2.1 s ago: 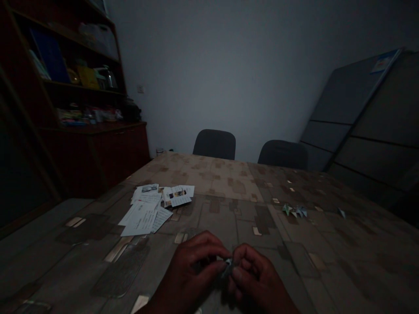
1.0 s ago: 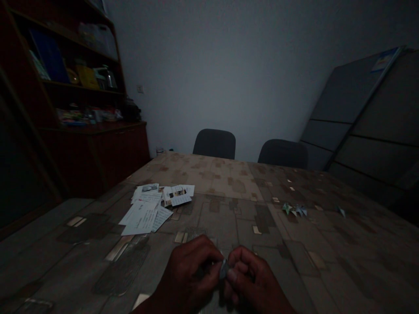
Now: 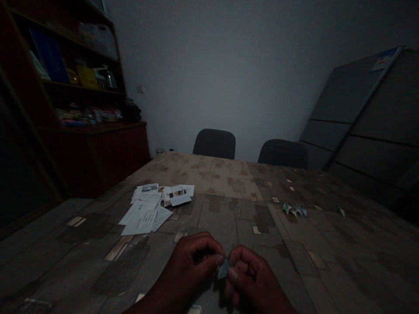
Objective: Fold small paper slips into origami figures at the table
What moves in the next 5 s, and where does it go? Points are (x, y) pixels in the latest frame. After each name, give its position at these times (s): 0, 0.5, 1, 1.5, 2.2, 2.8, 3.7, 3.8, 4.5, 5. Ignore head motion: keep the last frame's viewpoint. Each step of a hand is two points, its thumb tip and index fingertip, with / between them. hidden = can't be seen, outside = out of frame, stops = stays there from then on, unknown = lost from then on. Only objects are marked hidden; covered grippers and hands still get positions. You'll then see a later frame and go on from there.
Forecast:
small folded paper origami figure: (224, 269) (224, 268) (226, 258) (229, 254) (226, 255) (225, 257) (224, 256) (225, 256) (226, 263) (224, 258)
left hand: (221, 257)/(223, 269) (221, 254)/(227, 263) (220, 250)/(221, 249) (224, 265)/(224, 266) (224, 269)/(223, 268) (225, 271)/(227, 267) (218, 270)/(229, 270) (218, 267)/(230, 268) (223, 275)/(228, 269) (220, 263)/(228, 265)
right hand: (229, 269)/(229, 272) (230, 268)/(230, 270) (231, 262)/(233, 267) (233, 266)/(234, 268) (236, 262)/(233, 266) (233, 268)/(233, 269) (233, 266)/(230, 270) (233, 267)/(231, 269) (237, 273)/(231, 278) (234, 265)/(229, 273)

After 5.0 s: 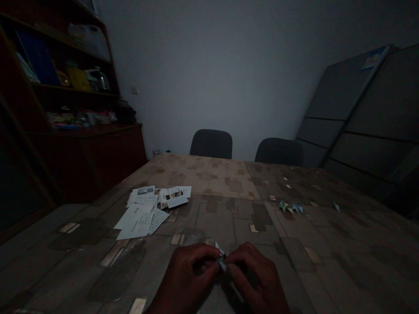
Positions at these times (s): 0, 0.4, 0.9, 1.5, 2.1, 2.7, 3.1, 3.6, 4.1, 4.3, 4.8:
right hand: (231, 265)/(226, 274) (227, 258)/(225, 279) (222, 267)/(221, 269) (226, 267)/(224, 271) (225, 265)/(223, 270) (227, 264)/(226, 274) (227, 265)/(227, 266) (231, 266)/(231, 264) (230, 264)/(229, 265) stops

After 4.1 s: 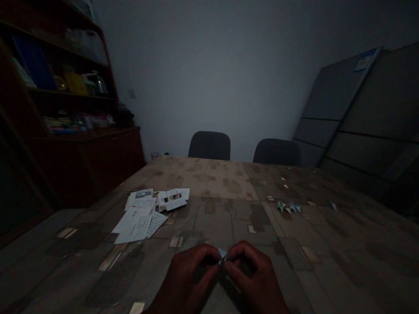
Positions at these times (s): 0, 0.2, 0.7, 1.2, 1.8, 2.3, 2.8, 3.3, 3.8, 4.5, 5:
small folded paper origami figure: (222, 256) (221, 256) (221, 256) (219, 255) (226, 271) (225, 268) (222, 261) stops
left hand: (217, 267)/(221, 269) (217, 267)/(221, 269) (216, 263)/(221, 267) (211, 265)/(216, 261) (220, 275)/(220, 273) (218, 268)/(220, 273) (215, 262)/(217, 266) (214, 264)/(216, 270) (215, 265)/(216, 266) (214, 264)/(217, 260) (215, 268)/(222, 262)
right hand: (228, 265)/(227, 266) (226, 265)/(225, 270) (227, 262)/(227, 268) (230, 262)/(222, 263) (233, 267)/(225, 264) (230, 267)/(221, 267) (227, 268)/(217, 259) (227, 265)/(218, 262) (224, 264)/(223, 260) (230, 261)/(229, 259) (230, 265)/(227, 261)

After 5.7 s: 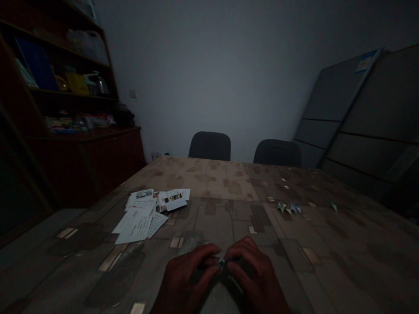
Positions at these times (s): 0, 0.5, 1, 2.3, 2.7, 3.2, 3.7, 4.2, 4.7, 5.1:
small folded paper origami figure: (222, 263) (222, 264) (221, 259) (222, 261) (222, 264) (222, 262) (224, 278) (224, 278) (222, 267) (222, 268)
left hand: (215, 268)/(218, 253) (215, 266)/(220, 273) (220, 263)/(216, 271) (222, 263)/(216, 260) (218, 265)/(217, 266) (220, 265)/(216, 267) (221, 280)/(218, 276) (219, 281)/(218, 280) (216, 268)/(215, 271) (217, 270)/(215, 274)
right hand: (230, 263)/(226, 270) (229, 263)/(227, 271) (228, 261)/(224, 261) (231, 262)/(232, 263) (226, 267)/(226, 268) (230, 266)/(228, 264) (233, 273)/(227, 271) (231, 271)/(225, 272) (234, 263)/(229, 264) (229, 279)/(224, 274)

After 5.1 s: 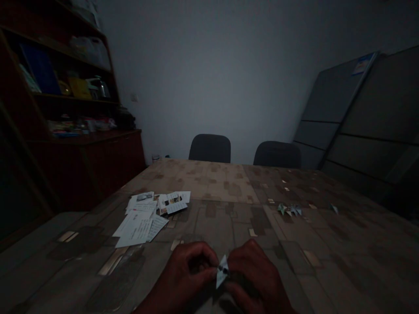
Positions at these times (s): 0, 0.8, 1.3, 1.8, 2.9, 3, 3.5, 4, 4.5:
small folded paper origami figure: (222, 271) (221, 284) (224, 270) (223, 270) (223, 264) (223, 268) (223, 265) (225, 274) (223, 277)
left hand: (218, 274)/(216, 277) (220, 268)/(227, 277) (219, 269)/(227, 271) (223, 271)/(227, 270) (214, 267)/(216, 276) stops
right hand: (230, 282)/(224, 277) (225, 285)/(216, 287) (225, 271)/(221, 276) (226, 273)/(220, 276) (233, 266)/(229, 265) (233, 266)/(228, 267) (234, 260)/(229, 266) (236, 269)/(227, 266) (234, 272)/(226, 276)

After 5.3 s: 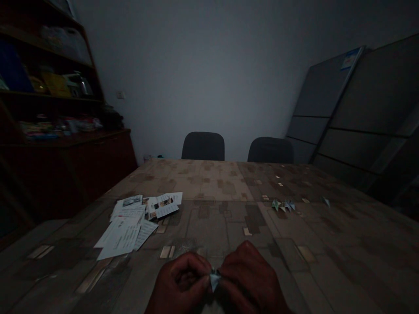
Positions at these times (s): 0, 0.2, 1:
right hand: (223, 279)/(216, 282) (223, 279)/(218, 284) (223, 281)/(218, 273)

